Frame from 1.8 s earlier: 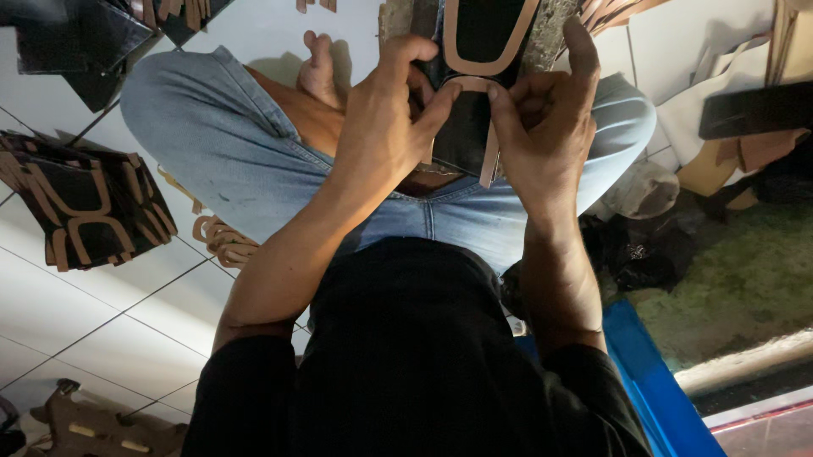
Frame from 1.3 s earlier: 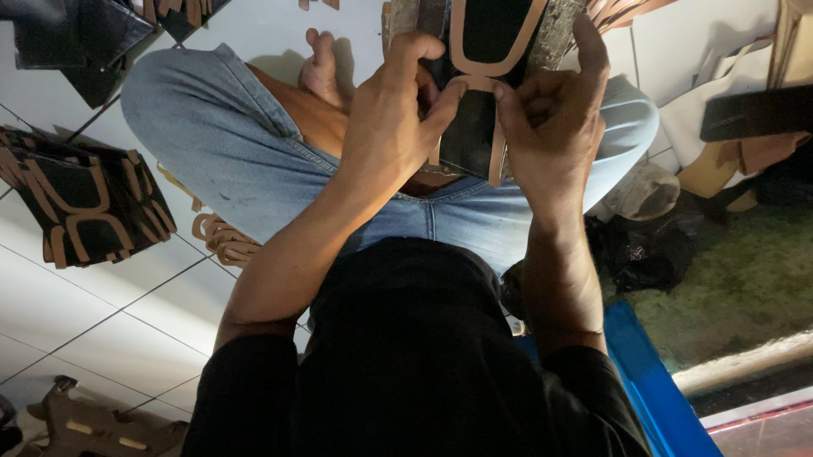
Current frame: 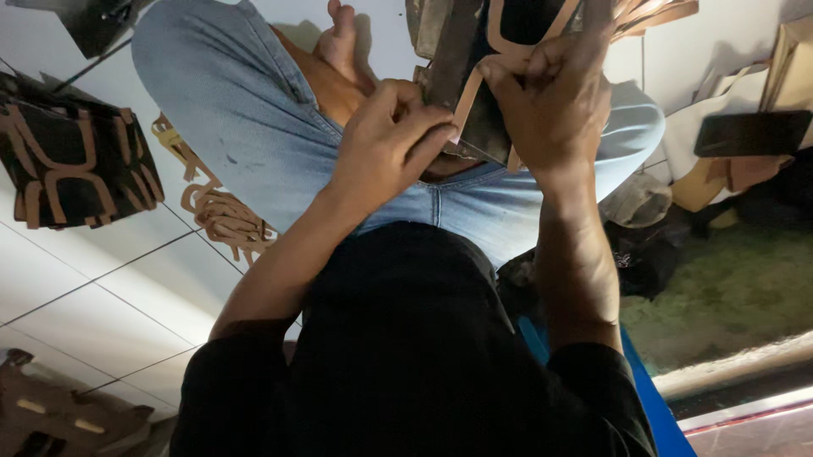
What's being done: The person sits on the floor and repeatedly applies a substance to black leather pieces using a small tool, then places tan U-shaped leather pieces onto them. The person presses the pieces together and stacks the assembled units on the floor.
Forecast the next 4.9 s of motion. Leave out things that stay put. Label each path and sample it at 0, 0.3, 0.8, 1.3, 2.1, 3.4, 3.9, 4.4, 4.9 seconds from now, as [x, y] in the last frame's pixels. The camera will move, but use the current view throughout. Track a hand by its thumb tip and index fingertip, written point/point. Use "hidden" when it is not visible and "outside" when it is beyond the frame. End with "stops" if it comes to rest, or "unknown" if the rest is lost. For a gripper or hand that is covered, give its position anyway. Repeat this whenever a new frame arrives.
tan U-shaped leather strip: [502, 62] [488, 63] [482, 64] [479, 61] [493, 57] [521, 112] [514, 114] [512, 127] [513, 118]
left hand: [453, 136]/[444, 114] [453, 144]/[444, 119] [447, 149]/[457, 138] [455, 161]/[462, 136] [457, 135]/[449, 123] [509, 106]/[526, 93] [513, 105]/[518, 95] [508, 97]/[529, 80] [508, 90]/[523, 79]
right hand: [494, 65]/[581, 9] [491, 70]/outside [499, 70]/outside [494, 56]/outside [562, 48]/outside [506, 148]/[580, 118] [503, 148]/[569, 109] [529, 105]/[605, 71] [505, 157]/[581, 125]

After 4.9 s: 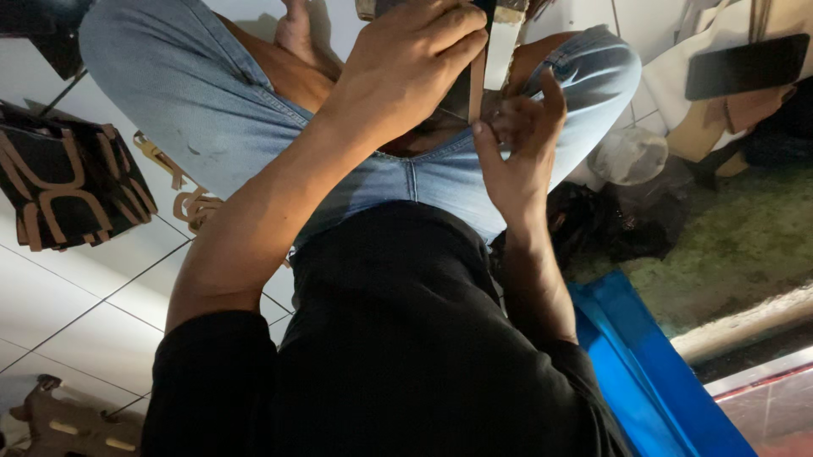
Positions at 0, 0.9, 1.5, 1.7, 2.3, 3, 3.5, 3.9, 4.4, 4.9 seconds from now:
black leather piece with tan trim: [483, 19] [483, 19] [485, 94] [480, 95] [418, 67] [420, 72] [424, 88] [388, 71] [373, 38] [242, 52]
tan U-shaped leather strip: [476, 83] outside [486, 119] [483, 126] [431, 94] [436, 79] [449, 140] [407, 74] [390, 40] [268, 44]
left hand: [461, 51]/[474, 37] [415, 125]/[431, 129] [467, 109]/[459, 135] [460, 115]/[452, 133] [402, 100]/[400, 88] [420, 100]/[412, 84] [443, 132]/[441, 110] [390, 98]/[388, 79] [329, 81]/[350, 58] [224, 105]/[233, 98]
right hand: [479, 126]/[550, 79] [488, 119]/[538, 74] [608, 195]/[670, 119] [553, 139]/[610, 76] [492, 136]/[583, 29] [474, 120]/[609, 30] [456, 117]/outside [494, 105]/outside [489, 82]/outside [386, 105]/[419, 20]

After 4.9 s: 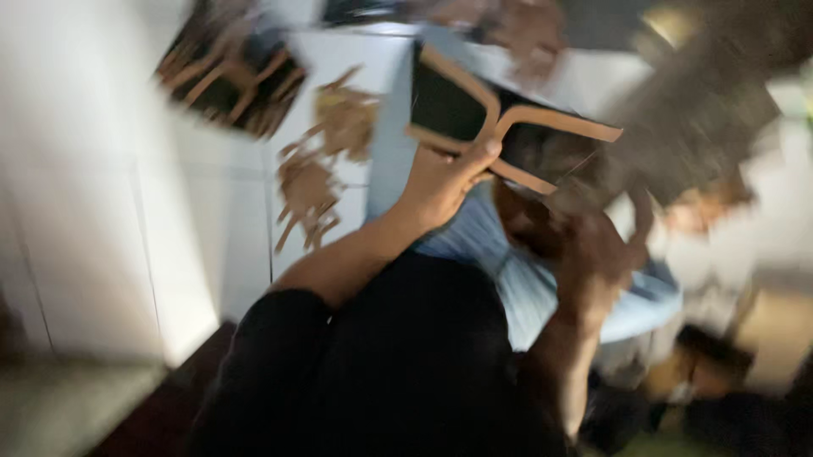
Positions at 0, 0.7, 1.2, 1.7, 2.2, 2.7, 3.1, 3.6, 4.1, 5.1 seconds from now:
black leather piece with tan trim: [499, 123] [251, 101] stops
tan U-shaped leather strip: [502, 128] [262, 117] stops
glossy black leather piece: hidden [372, 0] outside outside [614, 140] [640, 168] [650, 228] [660, 251] [667, 252] [685, 232]
left hand: [482, 143]/[482, 142] [379, 28]/[365, 15] outside outside [594, 147]/[611, 112] [634, 157]/[655, 129] [648, 210]/[675, 187] [655, 234]/[682, 219] [664, 234]/[694, 212] [674, 221]/[699, 191]
right hand: [584, 221]/[630, 195] [575, 241]/[606, 223] [625, 277]/[655, 268] [762, 218]/outside [772, 160]/[806, 149] outside outside/[795, 224] [780, 282]/[757, 245] [698, 288]/[686, 259] [650, 277]/[650, 257]

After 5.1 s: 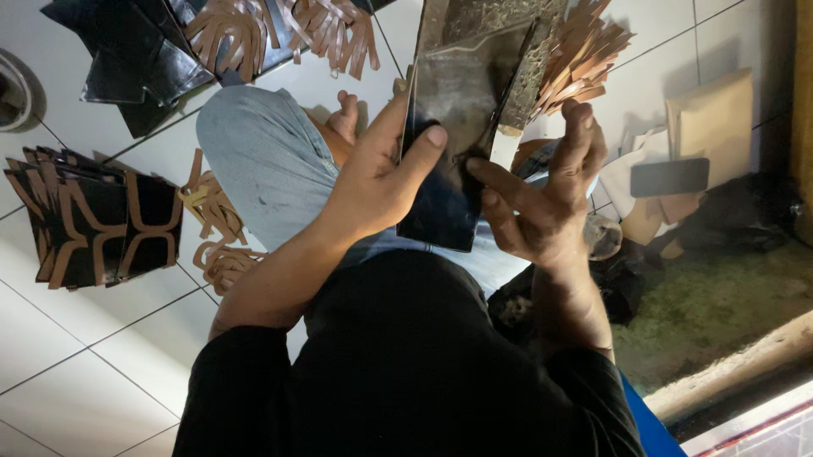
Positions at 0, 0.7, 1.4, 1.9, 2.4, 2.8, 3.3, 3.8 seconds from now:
glossy black leather piece: [457, 140] [432, 120] [404, 52] [408, 43] [450, 72] [462, 89] [454, 83] [468, 85]
left hand: [441, 137]/[454, 92] [410, 97]/[416, 66] [409, 123]/[392, 52] [408, 118]/[396, 52] [426, 157]/[430, 85] [438, 173]/[446, 101] [434, 163]/[441, 89] [442, 163]/[438, 80]
right hand: [490, 182]/[478, 165] [489, 207]/[476, 192] outside outside [570, 136]/[521, 129] [545, 165]/[505, 149] [514, 215]/[485, 194] [525, 212]/[502, 180]

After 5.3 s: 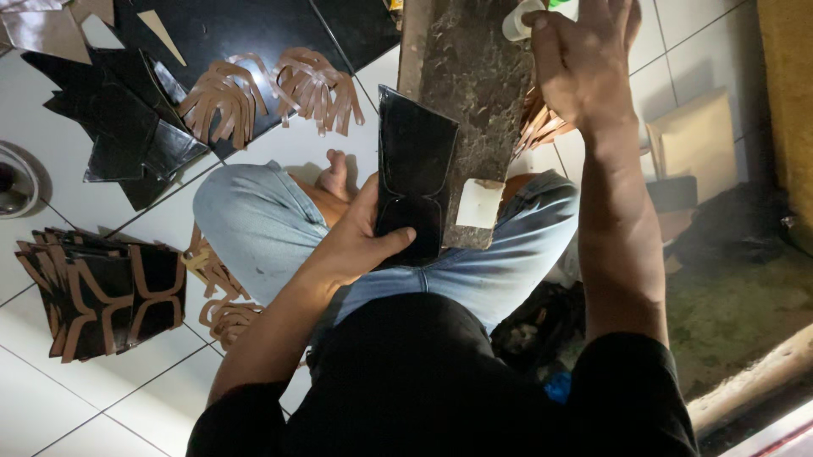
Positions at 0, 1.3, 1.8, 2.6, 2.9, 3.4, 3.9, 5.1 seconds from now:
glossy black leather piece: [413, 182] [440, 192] [443, 187] [451, 181] [444, 181] [428, 173] [421, 160] [493, 150]
left hand: [413, 236]/[412, 170] [437, 265]/[436, 172] [439, 268]/[439, 176] [442, 262]/[438, 169] [438, 255]/[419, 154] [428, 235]/[401, 148] [426, 220]/[401, 139] [197, 272]/[186, 265]
right hand: [546, 35]/[531, 28] [551, 180]/[512, 155] [526, 219]/[501, 196] [486, 251]/[467, 226] [493, 248]/[474, 227] [490, 275]/[473, 246] [497, 285]/[487, 257] [576, 254]/[577, 225]

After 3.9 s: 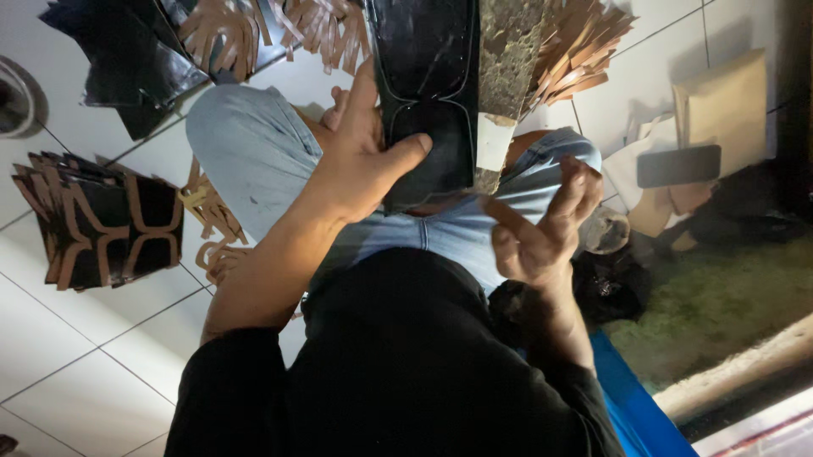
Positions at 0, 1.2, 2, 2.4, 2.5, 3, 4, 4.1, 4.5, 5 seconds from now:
glossy black leather piece: [427, 96] [506, 89] stops
tan U-shaped leather strip: hidden hidden hidden hidden hidden [228, 234] [454, 225] [500, 218] [560, 170] [559, 172]
left hand: [427, 149]/[403, 53] [190, 207]/[179, 199] [231, 312]/[224, 310] [239, 319]/[232, 321] [238, 314]/[228, 314] [222, 234]/[215, 228] [447, 225]/[446, 214] [494, 222]/[492, 211] [524, 165]/[526, 150] [537, 154]/[536, 111]
right hand: [498, 223]/[490, 196] [587, 198]/[591, 169] [575, 195]/[580, 166] [576, 194]/[586, 166] [581, 196]/[589, 168] [584, 203]/[593, 177] [478, 245]/[557, 189] [509, 227]/[599, 177] [567, 178]/[664, 133] [571, 175]/[689, 97]

